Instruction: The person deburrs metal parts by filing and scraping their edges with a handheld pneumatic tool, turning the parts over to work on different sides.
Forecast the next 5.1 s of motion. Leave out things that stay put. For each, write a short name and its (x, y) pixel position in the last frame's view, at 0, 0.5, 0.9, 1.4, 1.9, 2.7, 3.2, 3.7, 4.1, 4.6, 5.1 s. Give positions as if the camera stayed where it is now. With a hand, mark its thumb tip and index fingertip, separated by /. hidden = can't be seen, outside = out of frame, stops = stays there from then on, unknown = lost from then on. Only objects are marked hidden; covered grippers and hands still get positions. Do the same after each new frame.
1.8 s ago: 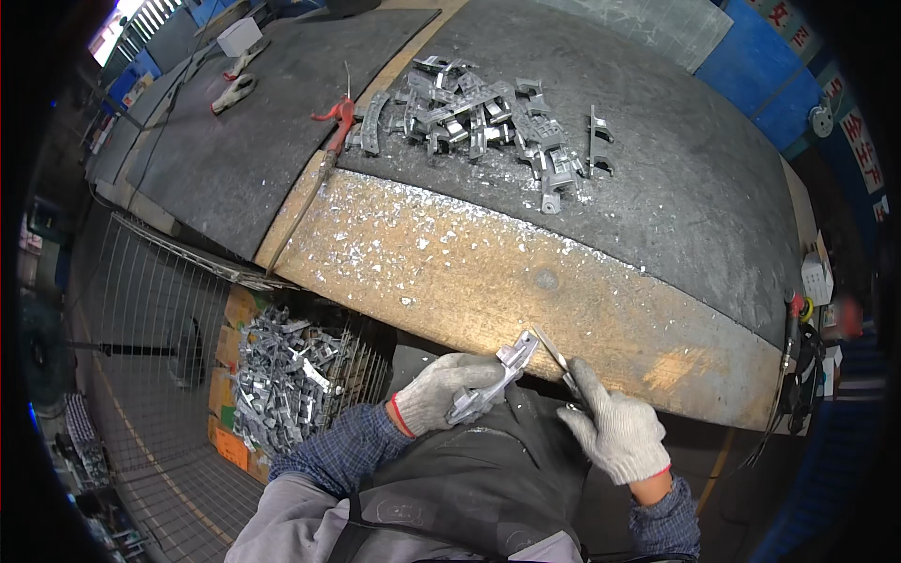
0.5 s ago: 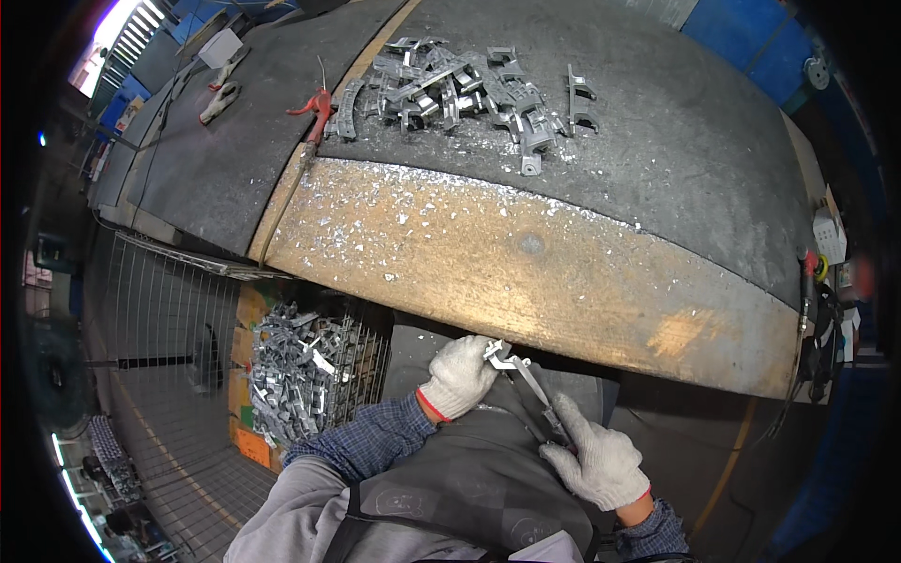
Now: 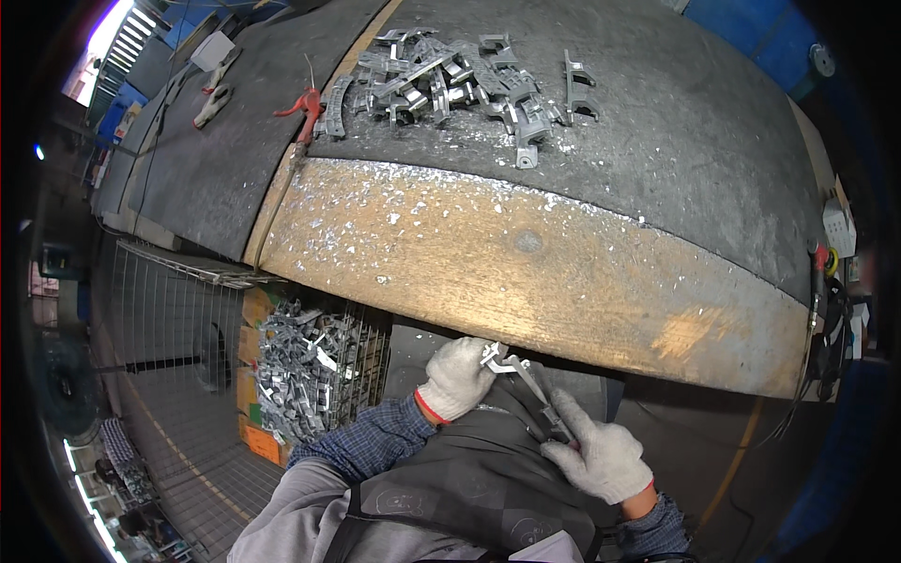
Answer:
pneumatic filing tool: (555, 421) (559, 411) (555, 382) (575, 391) (550, 381) (564, 377) (554, 366) (575, 358) (570, 366) (548, 367) (540, 351)
curved silver metal bracket: (501, 362) (504, 360) (503, 357) (504, 313) (510, 323) (502, 313) (513, 322) (443, 264) (450, 274) (499, 260) (514, 266)
left hand: (498, 352)/(492, 347) (502, 351)/(495, 347) (502, 352)/(493, 350) (491, 309)/(497, 276) (491, 319)/(499, 276) (485, 314)/(498, 280) (484, 329)/(504, 272) (426, 210)/(468, 174) (467, 253)/(452, 186) (490, 272)/(498, 252) (502, 272)/(497, 258)
right hand: (545, 450)/(560, 390) (550, 446)/(566, 389) (544, 414)/(563, 352) (562, 427)/(593, 355) (531, 414)/(559, 349) (557, 415)/(577, 349) (544, 404)/(566, 338) (559, 395)/(589, 335) (553, 403)/(585, 340) (538, 410)/(561, 341) (533, 393)/(548, 323)

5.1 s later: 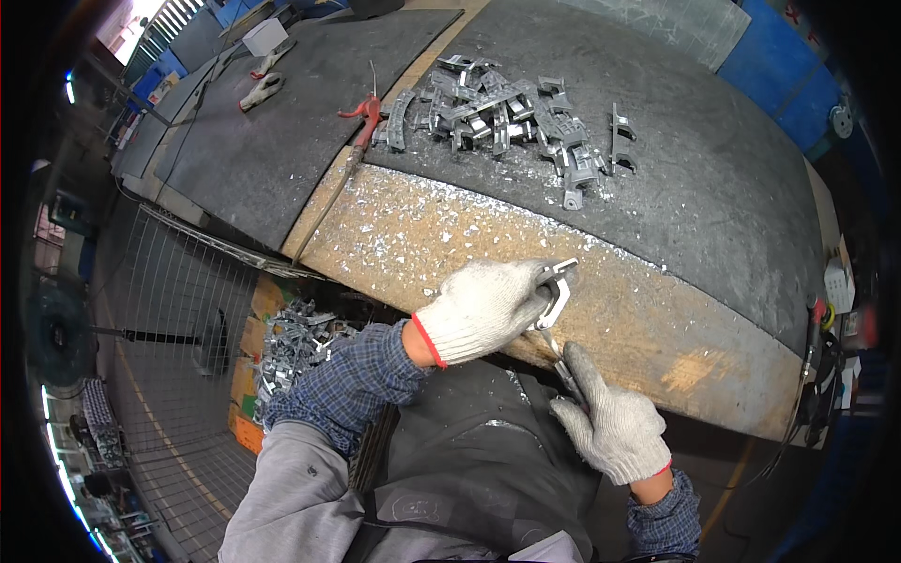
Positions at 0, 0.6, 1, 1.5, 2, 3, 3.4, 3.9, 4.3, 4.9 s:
pneumatic filing tool: (566, 374) (586, 431) (544, 449) (538, 440) (542, 444) (579, 424) (567, 407) (571, 426) (550, 441) (579, 380)
curved silver metal bracket: (553, 296) (515, 396) (518, 374) (519, 375) (518, 374) (513, 378) (509, 381) (515, 377) (518, 371) (501, 353)
left hand: (543, 299)/(538, 286) (507, 387)/(518, 372) (508, 379)/(505, 368) (509, 378)/(507, 366) (510, 379)/(508, 367) (512, 384)/(509, 374) (504, 370)/(531, 365) (511, 376)/(523, 377) (508, 367)/(523, 367) (508, 335)/(526, 364)
right hand: (555, 413)/(576, 350) (562, 466)/(595, 412) (534, 482)/(555, 427) (527, 473)/(549, 418) (534, 477)/(554, 426) (571, 468)/(576, 411) (554, 439)/(582, 385) (572, 451)/(590, 401) (549, 472)/(563, 411) (601, 414)/(589, 376)

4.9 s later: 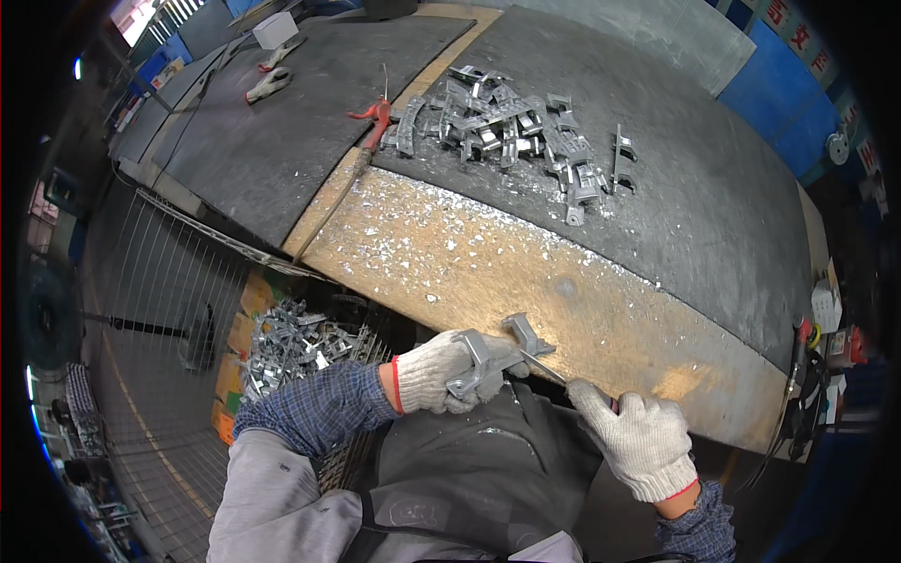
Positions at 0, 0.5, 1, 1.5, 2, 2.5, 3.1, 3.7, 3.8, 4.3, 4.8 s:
pneumatic filing tool: (574, 388) (564, 405) (527, 443) (541, 418) (552, 384) (514, 449) (544, 406) (544, 397) (549, 390) (561, 378) (567, 385)
curved silver metal bracket: (498, 360) (497, 368) (502, 363) (510, 357) (508, 357) (501, 359) (487, 377) (484, 369) (481, 368) (476, 369) hidden
left hand: (507, 343)/(522, 372) (487, 348)/(516, 367) (492, 358)/(526, 358) (521, 349)/(524, 360) (515, 361)/(530, 356) (501, 350)/(523, 356) (492, 358)/(506, 377) (485, 353)/(494, 374) (483, 358)/(508, 369) (476, 361)/(513, 361) (289, 361)/(295, 355)
right hand: (595, 421)/(584, 385) (563, 447)/(572, 388) (523, 467)/(528, 414) (562, 463)/(554, 420) (558, 433)/(562, 379) (524, 481)/(525, 420) (535, 434)/(557, 382) (529, 431)/(552, 377) (534, 424)/(559, 374) (547, 409)/(576, 362) (550, 417)/(589, 366)

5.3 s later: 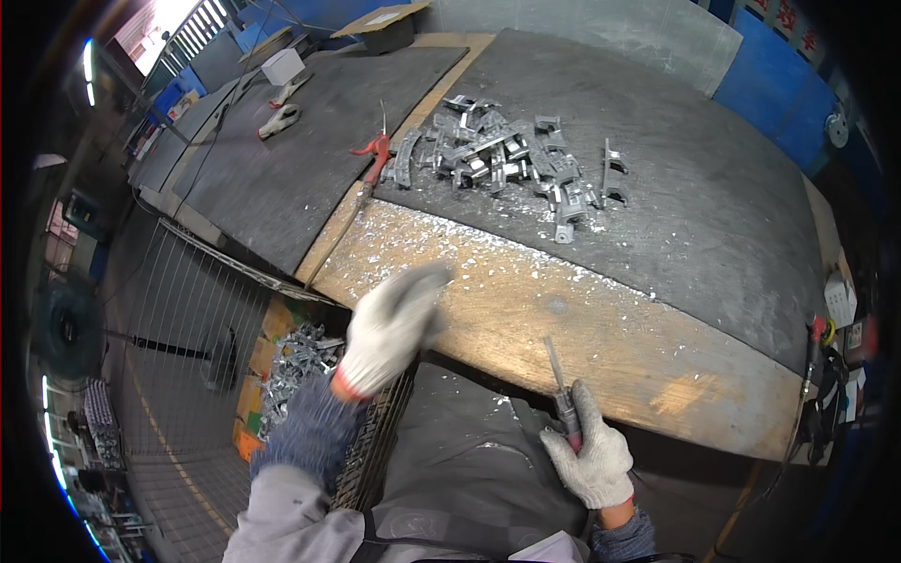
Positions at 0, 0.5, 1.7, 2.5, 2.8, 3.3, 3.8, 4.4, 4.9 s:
pneumatic filing tool: (566, 407) (589, 438) (594, 417) (594, 431) (573, 435) (567, 431) (576, 431) (535, 441) (529, 448)
curved silver metal bracket: (611, 173) (601, 193) (577, 267) (519, 314) (538, 349) (534, 352) (487, 377) (491, 424) (498, 414)
left hand: (436, 284)/(444, 270) (608, 172)/(597, 165) (550, 291)/(544, 278) (502, 302)/(517, 304) (518, 360)/(520, 340) (515, 359)/(520, 342) (476, 353)/(511, 368) (478, 406)/(504, 416) (482, 398)/(507, 403)
right hand: (543, 436)/(583, 385) (551, 464)/(579, 426) (584, 440)/(600, 407) (570, 461)/(609, 422) (560, 468)/(590, 415) (553, 466)/(578, 411) (555, 464)/(589, 412) (520, 473)/(549, 421) (517, 480)/(542, 429)

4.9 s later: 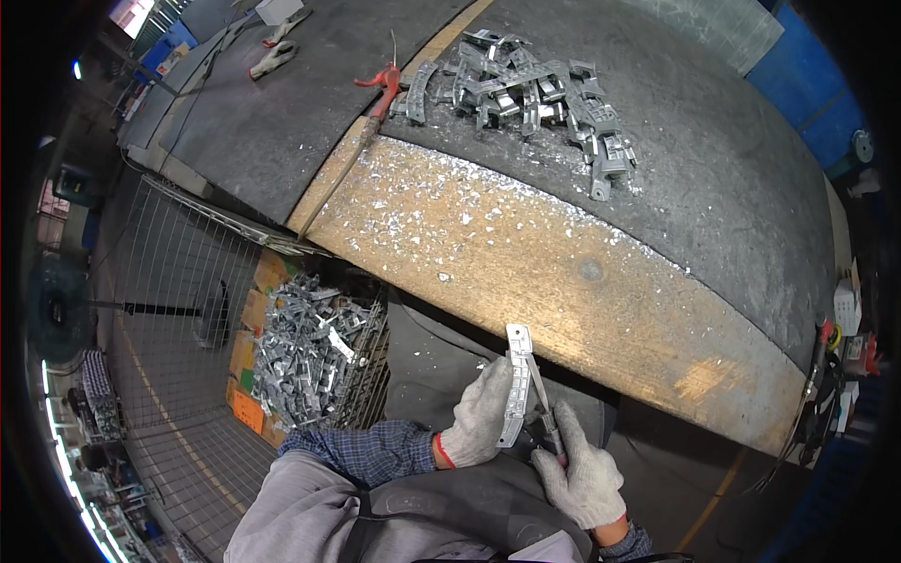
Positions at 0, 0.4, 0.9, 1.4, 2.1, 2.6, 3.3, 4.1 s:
pneumatic filing tool: (550, 424) (544, 417) (559, 408) (526, 463) (529, 467) (539, 448) (527, 459) (522, 450)
curved silver metal bracket: (518, 384) (520, 386) (522, 385) (461, 437) (456, 437) (480, 415) (506, 424) (470, 369)
left hand: (503, 366)/(528, 372) (502, 362)/(529, 369) (502, 358)/(529, 372) (489, 414)/(494, 440) (478, 423)/(474, 451) (489, 385)/(506, 421) (517, 392)/(527, 431) (438, 345)/(471, 348)
right hand: (536, 458)/(565, 404) (531, 453)/(556, 398) (555, 439)/(562, 384) (531, 494)/(531, 444) (544, 497)/(536, 454) (538, 482)/(538, 431) (535, 491)/(528, 445) (523, 486)/(526, 429)

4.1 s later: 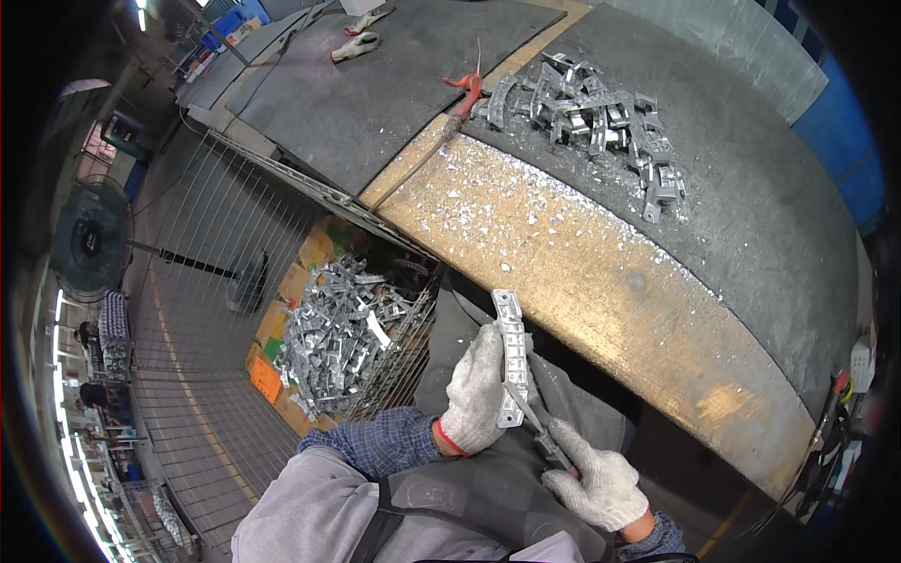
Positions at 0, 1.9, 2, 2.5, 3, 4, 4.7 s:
pneumatic filing tool: (548, 445) (581, 437) (613, 425) (634, 416) (646, 415) (632, 423) (623, 426)
curved silver metal bracket: (514, 358) (536, 420) (550, 373) (583, 300) (610, 334) (612, 334) (623, 325)
left hand: (489, 330)/(518, 339) (544, 418)/(555, 408) (556, 380)/(560, 365) (561, 353)/(581, 323) (599, 344)/(608, 319) (599, 339)/(609, 318) (607, 336)/(614, 310)
right hand: (542, 481)/(555, 426) (559, 476)/(578, 422) (588, 461)/(622, 410) (606, 446)/(644, 405) (621, 436)/(661, 398) (609, 454)/(645, 407) (598, 457)/(637, 408)

